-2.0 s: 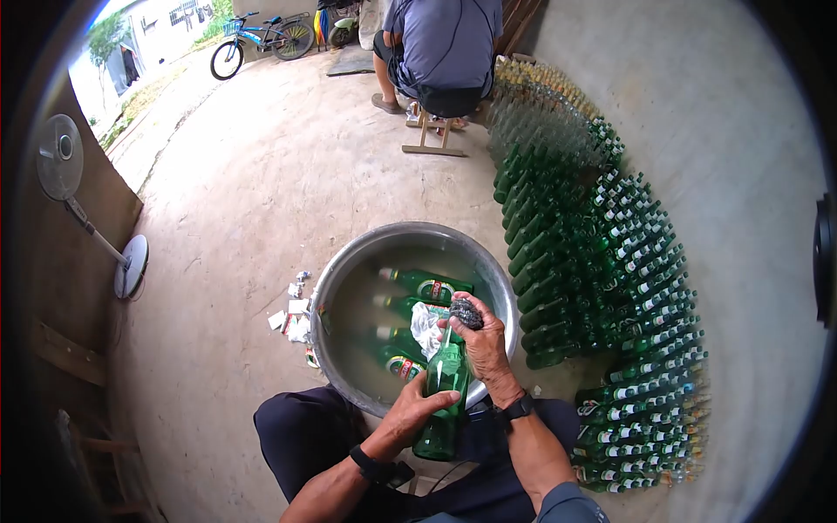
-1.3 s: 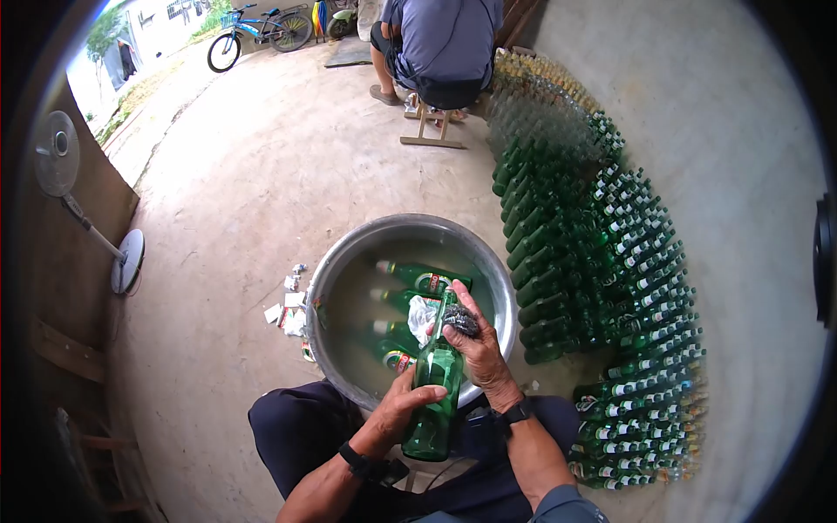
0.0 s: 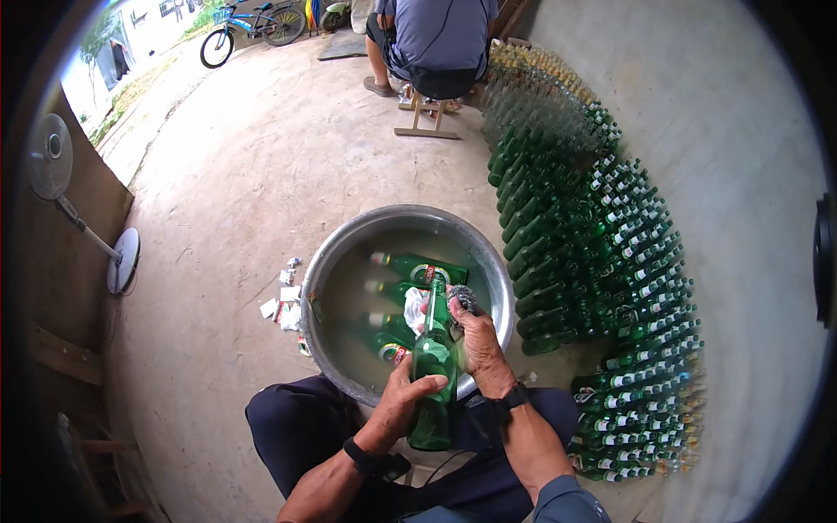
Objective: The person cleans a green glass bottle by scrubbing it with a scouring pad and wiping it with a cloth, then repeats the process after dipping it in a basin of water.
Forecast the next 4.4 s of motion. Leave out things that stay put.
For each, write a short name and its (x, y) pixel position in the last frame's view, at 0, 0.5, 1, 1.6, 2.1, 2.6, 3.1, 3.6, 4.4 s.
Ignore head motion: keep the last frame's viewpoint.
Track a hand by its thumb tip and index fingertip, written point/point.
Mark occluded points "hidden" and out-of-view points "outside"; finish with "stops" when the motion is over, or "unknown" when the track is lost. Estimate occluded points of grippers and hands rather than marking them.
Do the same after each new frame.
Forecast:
right hand: (454, 296)/(444, 283) (457, 305)/(459, 290) (448, 307)/(438, 306) (470, 294)/(441, 297) (446, 305)/(431, 305) (451, 300)/(436, 308) (460, 292)/(440, 298) (458, 295)/(443, 307) (455, 300)/(436, 308)

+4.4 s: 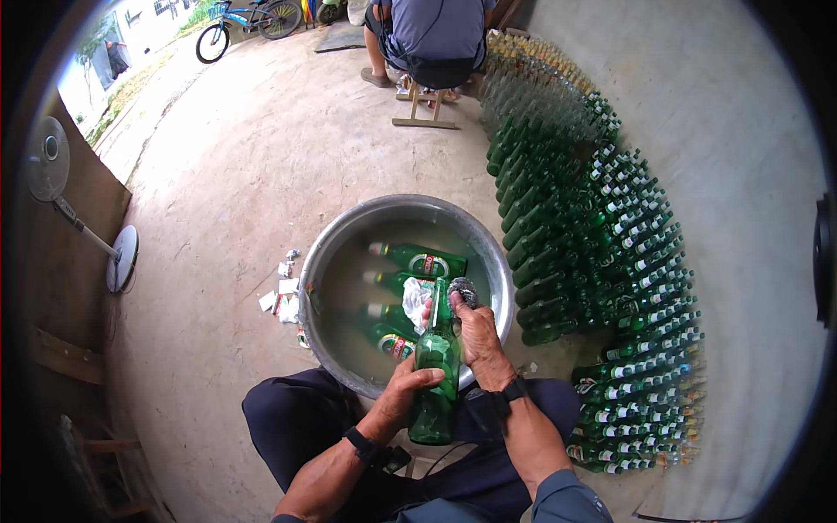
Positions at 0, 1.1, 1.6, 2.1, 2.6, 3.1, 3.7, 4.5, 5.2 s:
left hand: (437, 368)/(444, 353) (430, 365)/(445, 356) (430, 366)/(451, 368) (432, 357)/(441, 355) (410, 343)/(442, 350) (433, 354)/(443, 358) (424, 349)/(441, 354) (433, 358)/(447, 362) (437, 357)/(441, 353)
right hand: (454, 289)/(435, 298) (452, 289)/(432, 301) (460, 292)/(439, 302) (461, 291)/(453, 306) (469, 287)/(455, 293) (441, 301)/(437, 303) (460, 286)/(438, 292) (464, 286)/(440, 299) (441, 294)/(429, 297)

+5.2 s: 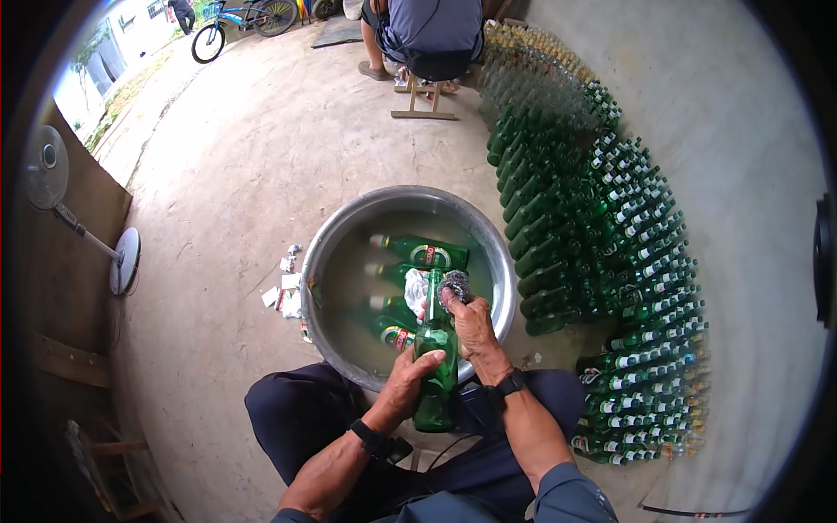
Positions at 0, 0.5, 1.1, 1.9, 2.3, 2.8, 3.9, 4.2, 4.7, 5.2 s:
left hand: (438, 349)/(443, 345) (427, 346)/(443, 348) (433, 350)/(440, 349) (440, 353)/(443, 350) (440, 354)/(442, 349) (429, 344)/(439, 347) (424, 341)/(435, 338) (430, 347)/(439, 341) (428, 345)/(439, 350) (417, 336)/(432, 352)
right hand: (442, 286)/(430, 289) (458, 278)/(432, 281) (451, 279)/(433, 290) (451, 281)/(437, 294) (456, 279)/(437, 292) (463, 275)/(457, 276) (436, 291)/(432, 285) (439, 290)/(432, 288) (445, 279)/(434, 287) (458, 274)/(446, 277)

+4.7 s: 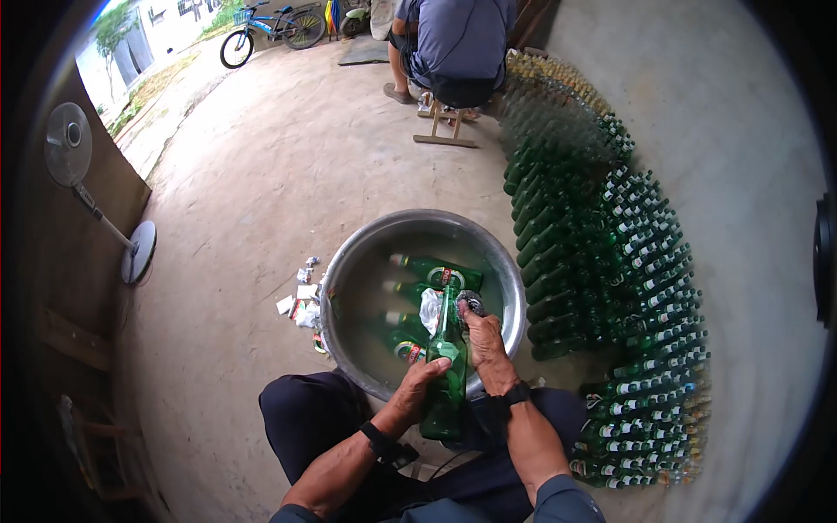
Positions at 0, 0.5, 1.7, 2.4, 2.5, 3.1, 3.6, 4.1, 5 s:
left hand: (443, 357)/(452, 363) (434, 348)/(446, 365) (450, 364)/(455, 362) (437, 350)/(458, 352) (436, 348)/(457, 351) (451, 356)/(451, 350) (442, 349)/(453, 359) (431, 347)/(455, 359) (414, 341)/(454, 356)
right hand: (461, 298)/(451, 305) (475, 294)/(463, 296) (469, 296)/(453, 304) (491, 290)/(464, 292) (486, 292)/(462, 294) (458, 303)/(447, 311) (465, 300)/(458, 314) (470, 295)/(450, 299) (469, 299)/(445, 297)

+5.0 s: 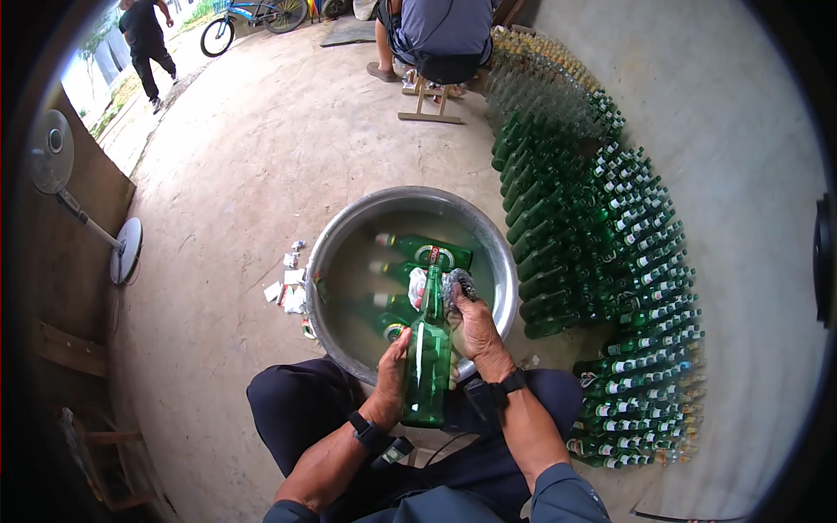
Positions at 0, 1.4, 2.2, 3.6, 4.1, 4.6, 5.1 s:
green glass bottle: (428, 354) (416, 349) (390, 347) (371, 343) (380, 338) (399, 342) (391, 339)
steel wool scouring pad: (458, 286) (454, 272) (430, 257) (395, 268) (389, 281) (400, 272) (404, 284)
left hand: (403, 325)/(445, 339) (388, 317)/(428, 328) (359, 321)/(392, 327) (340, 320)/(378, 322) (357, 314)/(380, 324) (379, 319)/(398, 325) (372, 315)/(397, 323)
right hand: (459, 278)/(433, 277) (450, 268)/(435, 266) (440, 247)/(410, 255) (388, 271)/(386, 260) (386, 283)/(384, 277) (388, 279)/(390, 275) (394, 290)/(397, 288)

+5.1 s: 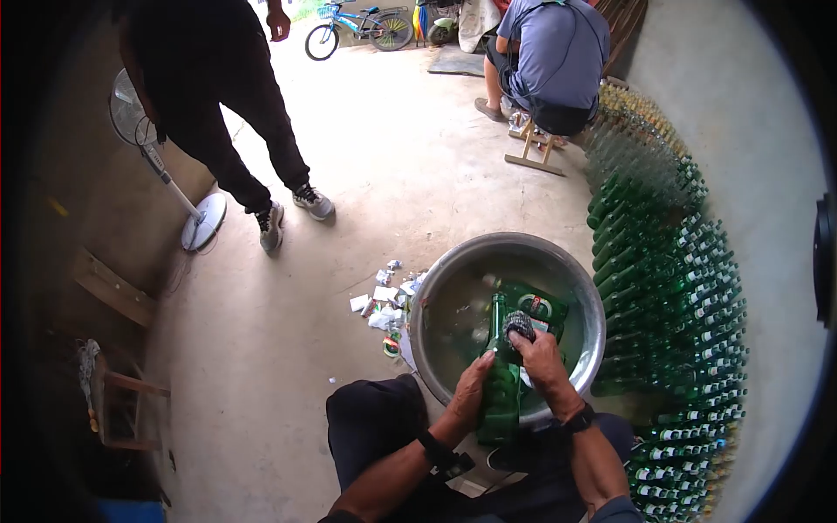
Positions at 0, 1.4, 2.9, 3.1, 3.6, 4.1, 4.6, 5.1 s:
green glass bottle: (500, 375) (514, 379) (516, 370) (513, 371) (505, 372) (479, 341) (481, 346) (473, 354)
steel wool scouring pad: (519, 327) (526, 308) (547, 329) (551, 321) (527, 348) (535, 365) (534, 357) hidden
left hand: (488, 351)/(506, 361) (502, 361)/(509, 372) (499, 363)/(528, 368) (487, 355)/(530, 368) (489, 348)/(519, 358) (460, 329)/(482, 334) (449, 327)/(495, 337) (441, 332)/(498, 348)
right hand: (511, 331)/(510, 329) (515, 311)/(516, 312) (538, 323)/(524, 326) (542, 322)/(530, 321) (520, 354)/(533, 314) (543, 373)/(539, 336) (543, 366)/(545, 335) (527, 351)/(529, 340)

